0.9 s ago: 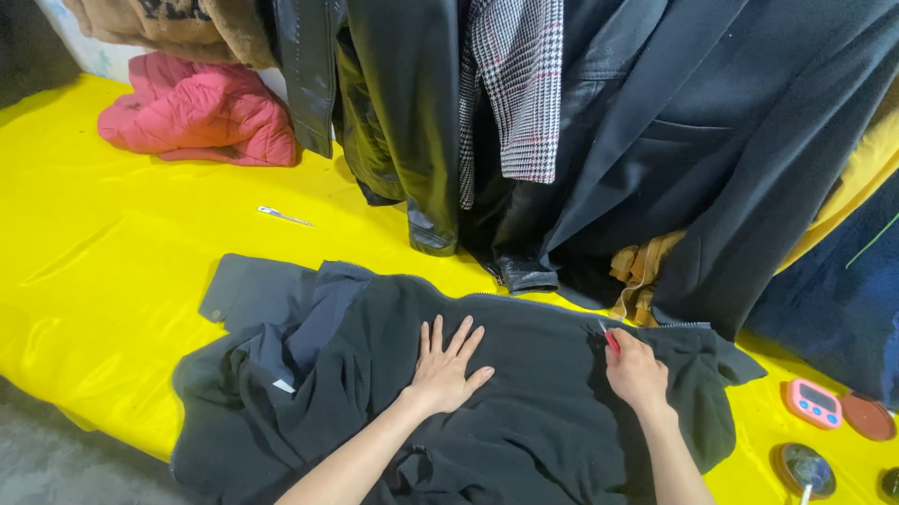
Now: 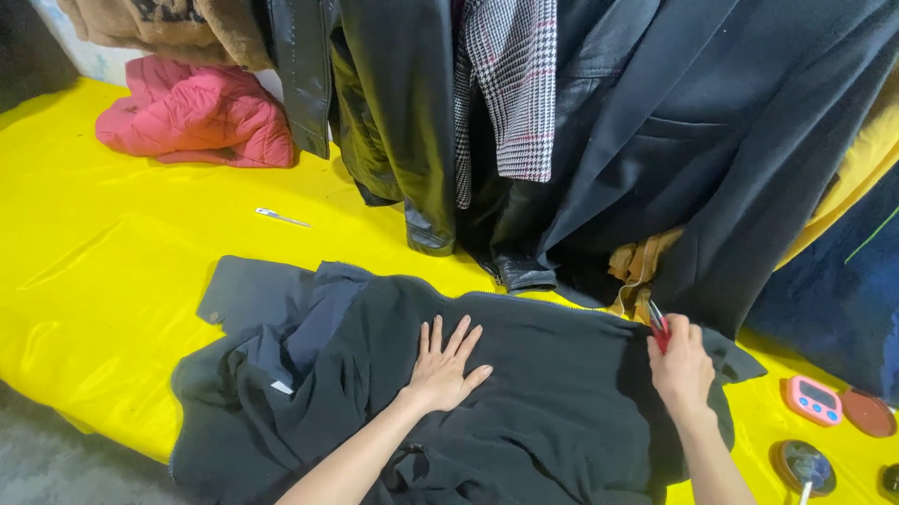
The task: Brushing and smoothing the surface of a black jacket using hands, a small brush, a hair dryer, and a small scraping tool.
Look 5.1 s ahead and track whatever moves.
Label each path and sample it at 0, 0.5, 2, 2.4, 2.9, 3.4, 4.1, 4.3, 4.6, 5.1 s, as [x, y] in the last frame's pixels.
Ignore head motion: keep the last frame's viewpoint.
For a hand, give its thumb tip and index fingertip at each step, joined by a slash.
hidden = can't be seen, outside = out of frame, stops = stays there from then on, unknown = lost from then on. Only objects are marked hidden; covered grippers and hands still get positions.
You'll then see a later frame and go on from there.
small red-handled snips (scraping tool): [659, 327] [669, 311] [655, 340] [506, 329] [576, 344] [578, 349] [581, 345] [586, 327] [501, 359] [506, 362]
left hand: [491, 367]/[479, 330] [490, 367]/[480, 328] [490, 367]/[480, 326] [489, 367]/[476, 328] [489, 317]/[477, 307] [484, 288]/[479, 289] [483, 311]/[484, 307] [480, 301]/[485, 297] [482, 277]/[483, 278] [483, 281]/[484, 281]
right hand: [651, 342]/[664, 327] [662, 335]/[674, 314] [650, 359]/[655, 333] [520, 340]/[509, 322] [581, 360]/[579, 334] [578, 361]/[582, 334] [582, 356]/[585, 333] [576, 337]/[580, 313] [512, 370]/[505, 343] [506, 374]/[508, 348]

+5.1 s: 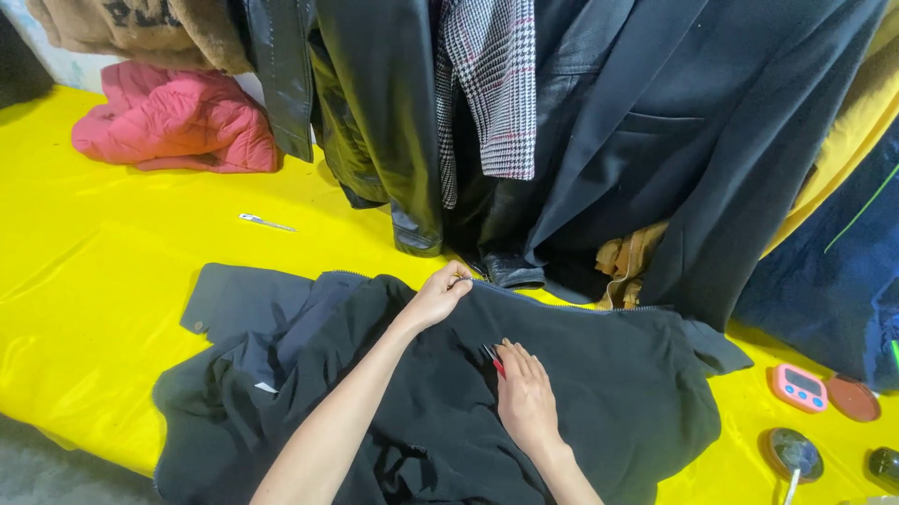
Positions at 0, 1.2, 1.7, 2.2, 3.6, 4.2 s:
small red-handled snips (scraping tool): [496, 362] [594, 372] [538, 348] [649, 338] [639, 327] [629, 329]
left hand: [471, 281]/[472, 281] [490, 415]/[478, 337] [503, 375]/[483, 313] [500, 396]/[477, 322] stops
right hand: [497, 373]/[498, 348] [586, 380]/[596, 357] [550, 369]/[539, 345] [640, 349]/[647, 333] [632, 334]/[639, 337] [620, 334]/[629, 335]

